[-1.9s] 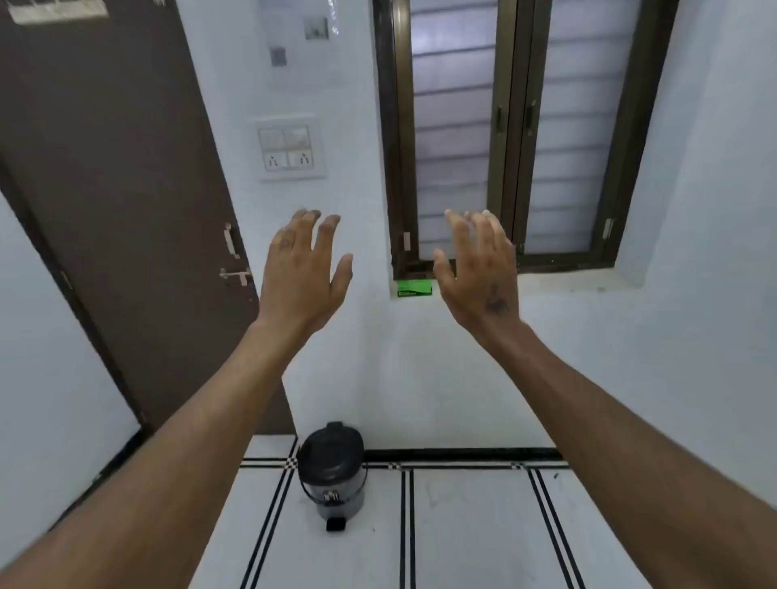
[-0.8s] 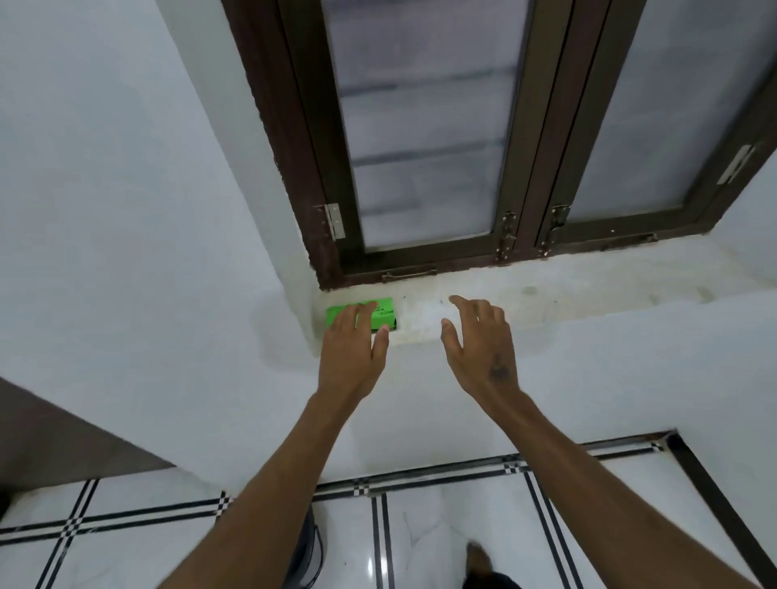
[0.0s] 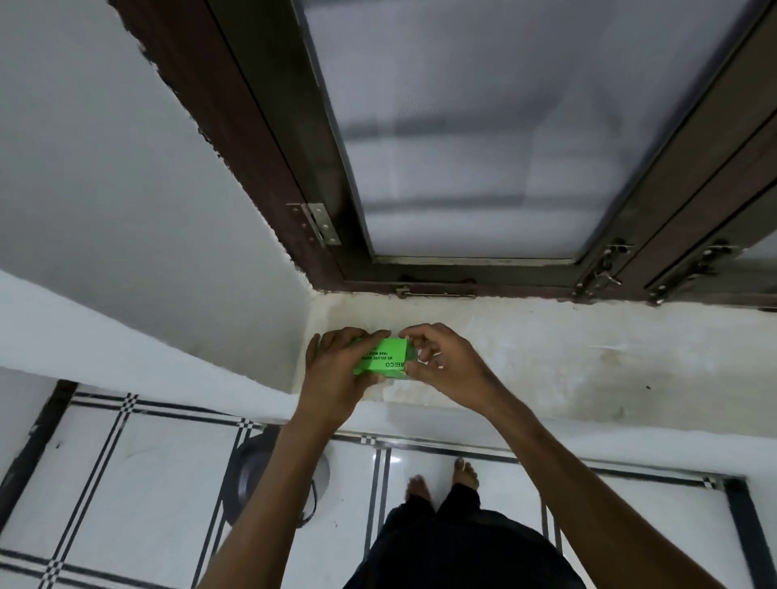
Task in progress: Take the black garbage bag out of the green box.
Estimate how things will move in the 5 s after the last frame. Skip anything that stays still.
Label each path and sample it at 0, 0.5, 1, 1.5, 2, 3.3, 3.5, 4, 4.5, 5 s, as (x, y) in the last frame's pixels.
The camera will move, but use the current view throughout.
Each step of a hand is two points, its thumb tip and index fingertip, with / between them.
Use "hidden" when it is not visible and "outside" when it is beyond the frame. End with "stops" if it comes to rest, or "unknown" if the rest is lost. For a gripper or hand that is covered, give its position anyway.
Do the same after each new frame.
green cardboard box: (374, 356) (416, 359) (468, 363) (500, 360) (500, 357) (514, 354) (516, 355) (469, 341) (434, 341) (404, 335)
roll of black garbage bags: hidden hidden hidden hidden hidden hidden hidden (513, 347) (517, 354) (578, 350)
left hand: (379, 381)/(382, 333) (426, 374)/(430, 326) (481, 386)/(482, 324) (512, 382)/(514, 322) (509, 379)/(509, 324) (523, 372)/(528, 314) (520, 374)/(527, 315) (474, 362)/(478, 316) (439, 366)/(444, 318) (532, 366)/(547, 367)
right hand: (407, 366)/(403, 336) (483, 346)/(489, 330) (512, 373)/(507, 365) (542, 373)/(532, 373) (547, 368)/(543, 370) (553, 364)/(579, 356) (556, 368)/(579, 360) (539, 371)/(538, 348) (541, 383)/(546, 344) (579, 371)/(589, 341)

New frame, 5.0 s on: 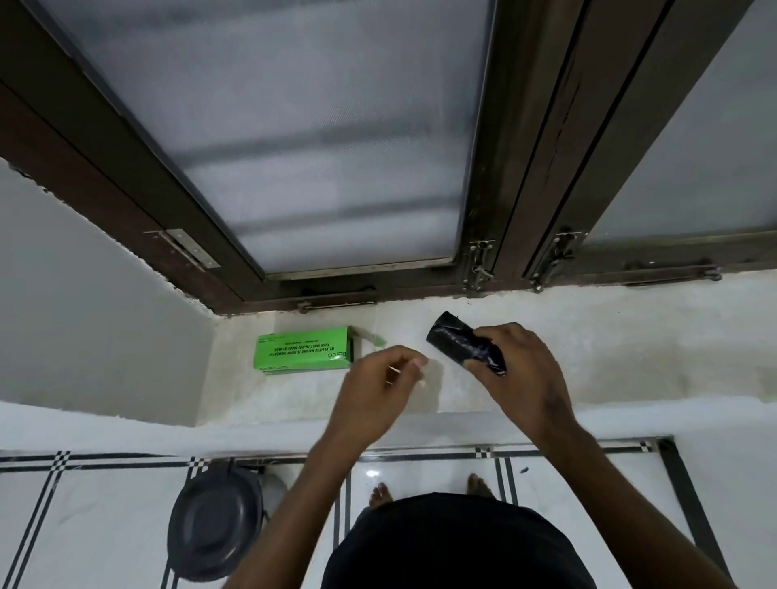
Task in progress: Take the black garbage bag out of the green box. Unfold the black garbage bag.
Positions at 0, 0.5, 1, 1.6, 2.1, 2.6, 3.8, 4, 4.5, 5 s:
roll of black garbage bags: (466, 342) (479, 347) (480, 344) (456, 353) (455, 361) (489, 354) (447, 369) (445, 369) (459, 366) (451, 369)
black garbage bag: hidden hidden (518, 347) (543, 329) (562, 344) (613, 341) (589, 347) (591, 342) (636, 347) (632, 348)
left hand: (417, 364)/(431, 363) (448, 351)/(463, 348) (465, 300)/(492, 317) (463, 335)/(478, 332) (471, 334)/(482, 329) (515, 333)/(512, 323) (464, 336)/(469, 335) (458, 341)/(463, 335) (465, 335)/(476, 332) (475, 344)/(466, 324)
right hand: (467, 362)/(476, 332) (512, 337)/(524, 345) (527, 349)/(518, 347) (614, 319)/(600, 303) (683, 331)/(661, 305) (517, 314)/(509, 286) (585, 324)/(598, 329) (589, 312)/(603, 317) (490, 343)/(481, 304) (493, 326)/(493, 332)

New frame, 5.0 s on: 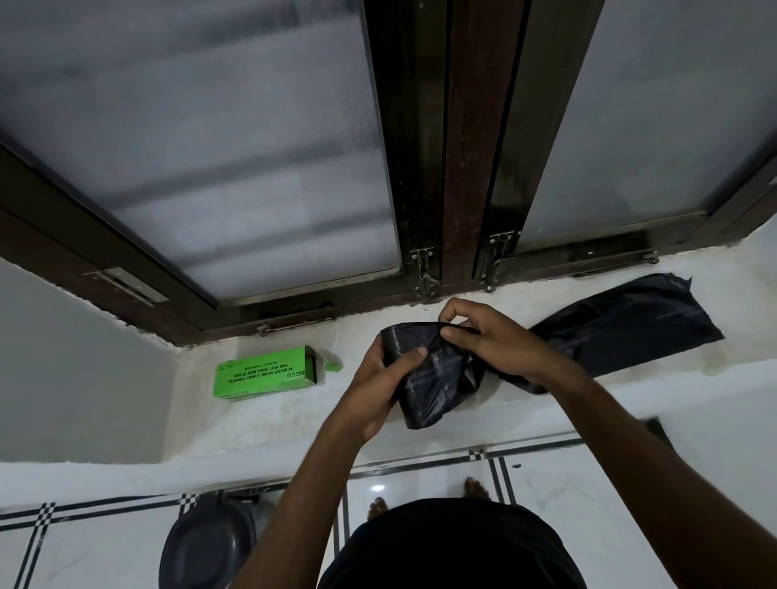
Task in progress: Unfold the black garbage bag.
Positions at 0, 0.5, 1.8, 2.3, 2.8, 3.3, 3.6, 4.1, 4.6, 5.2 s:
green cardboard box: (263, 373) (263, 373) (263, 373) (263, 373) (273, 373) (268, 373) (267, 374) (269, 382) (299, 377) (281, 378)
roll of black garbage bags: (407, 376) (414, 378) (397, 363) (356, 346) (355, 388) (337, 371) (338, 365) (343, 365) (335, 366) (318, 369)
black garbage bag: (583, 336) (582, 336) (585, 333) (540, 336) stops
left hand: (426, 350)/(419, 331) (431, 348)/(422, 329) (402, 336)/(405, 343) (359, 315)/(354, 308) (262, 387)/(261, 342) (278, 389)/(261, 352) (276, 390)/(258, 357) (278, 397)/(260, 361) (303, 394)/(289, 357) (288, 394)/(275, 359)
right hand: (440, 330)/(441, 336) (435, 360)/(444, 359) (436, 324)/(459, 306) (376, 360)/(373, 330) (371, 405)/(369, 376) (346, 393)/(346, 365) (344, 384)/(343, 348) (362, 373)/(345, 342) (331, 383)/(336, 360) (330, 376)/(322, 364)

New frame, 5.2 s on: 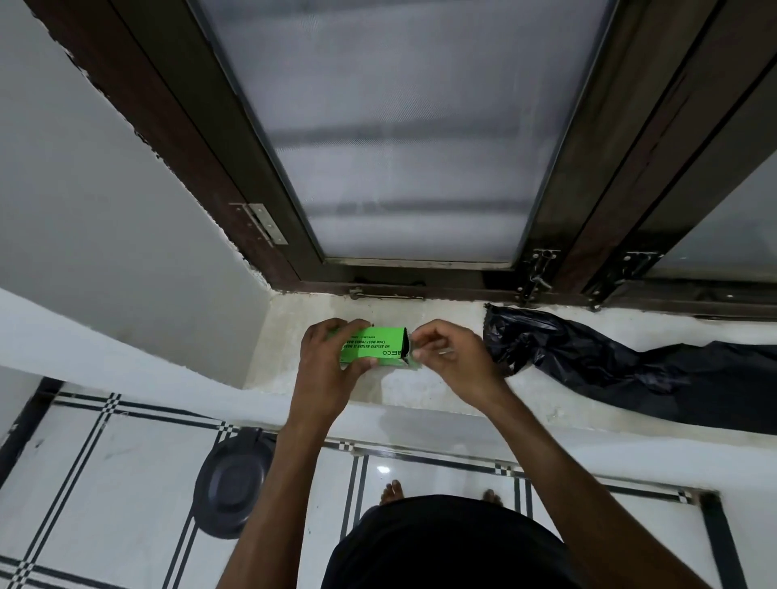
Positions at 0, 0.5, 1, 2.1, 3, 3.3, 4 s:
green cardboard box: (368, 344) (363, 345) (312, 339) (320, 341) (312, 343) stops
black garbage bag: (637, 370) (637, 370) (637, 370) (637, 370) (616, 372) (594, 367) (546, 428)
left hand: (371, 360)/(366, 324) (365, 358)/(357, 323) (315, 354)/(306, 322) (320, 352)/(312, 320) (624, 386)/(634, 383) (678, 418)/(688, 418) (578, 580)/(570, 588)
right hand: (415, 354)/(412, 340) (409, 364)/(405, 348) (354, 353)/(351, 334) (381, 367)/(354, 341) outside outside outside

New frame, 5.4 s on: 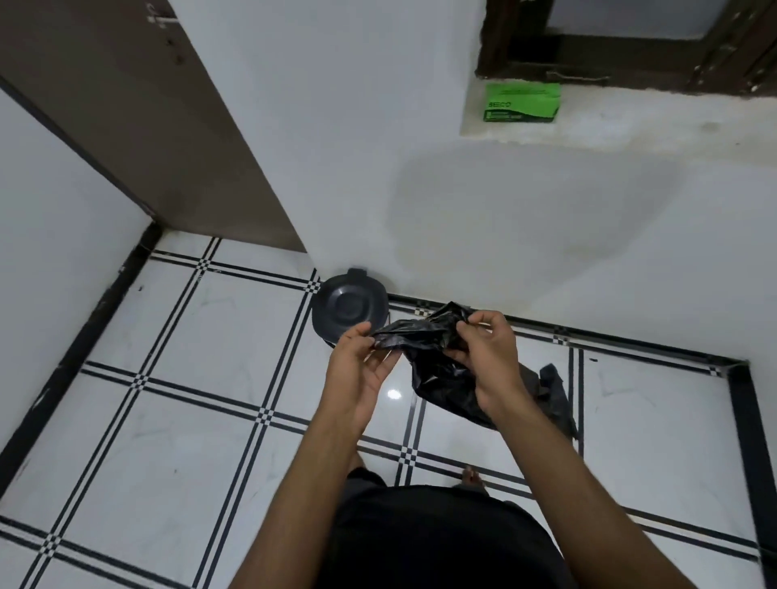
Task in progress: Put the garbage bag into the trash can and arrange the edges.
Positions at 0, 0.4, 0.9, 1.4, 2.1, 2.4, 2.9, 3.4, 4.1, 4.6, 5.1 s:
black garbage bag: (452, 368) (319, 322) (293, 273) (333, 230) (335, 231) (337, 220) (327, 220) (313, 232) (309, 228) (314, 233) (314, 240)
left hand: (377, 343)/(377, 322) (291, 298)/(301, 289) (263, 243)/(275, 241) (282, 223)/(288, 218) (285, 214)/(277, 217) (263, 216)/(271, 217) (255, 193)/(258, 195) (245, 211)/(250, 211) (268, 208)/(274, 200) (298, 208)/(287, 187) (278, 219)/(270, 190)
right hand: (460, 325)/(467, 322) (334, 300)/(313, 295) (318, 246)/(325, 224) (391, 209)/(387, 192) (410, 200)/(397, 177) (417, 192)/(400, 171) (420, 202)/(406, 181) (387, 191)/(390, 187) (369, 228)/(343, 218) (321, 226)/(325, 215) (345, 243)/(332, 222)

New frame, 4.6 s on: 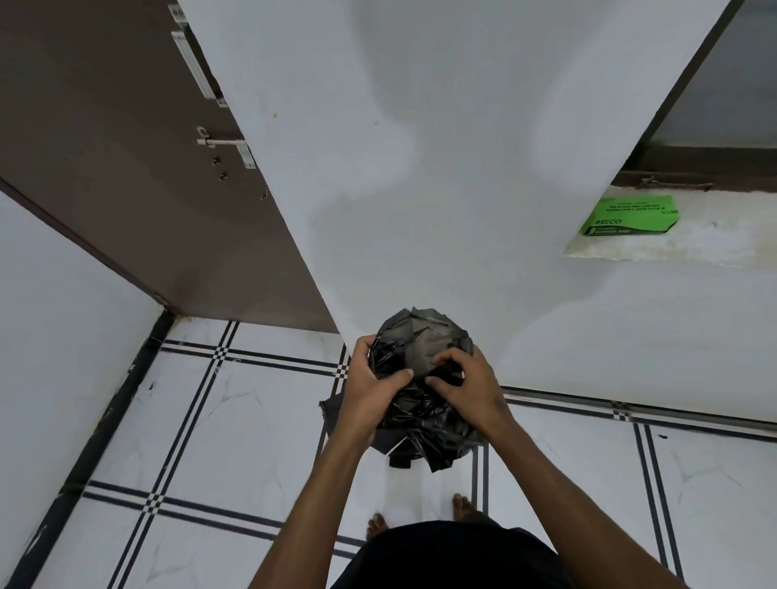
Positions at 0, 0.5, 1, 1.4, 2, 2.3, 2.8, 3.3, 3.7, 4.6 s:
black garbage bag: (419, 389) (415, 393) (416, 387) (409, 390) (405, 393) (398, 363) (394, 359) (397, 391) (394, 324) (397, 461)
left hand: (411, 372)/(393, 344) (384, 384)/(372, 350) (372, 391)/(355, 365) (335, 388)/(338, 395) (374, 358)/(360, 349) (295, 389)/(305, 370) (342, 350)/(339, 344) (306, 398)/(301, 368) (319, 321)/(321, 292) (299, 458)/(312, 448)
right hand: (427, 380)/(430, 366) (451, 393)/(430, 364) (458, 375)/(450, 338) (466, 353)/(465, 348) (417, 367)/(421, 336) (506, 331)/(494, 315) (463, 346)/(448, 332) (477, 360)/(472, 342) (463, 300)/(463, 263) (466, 426)/(445, 411)

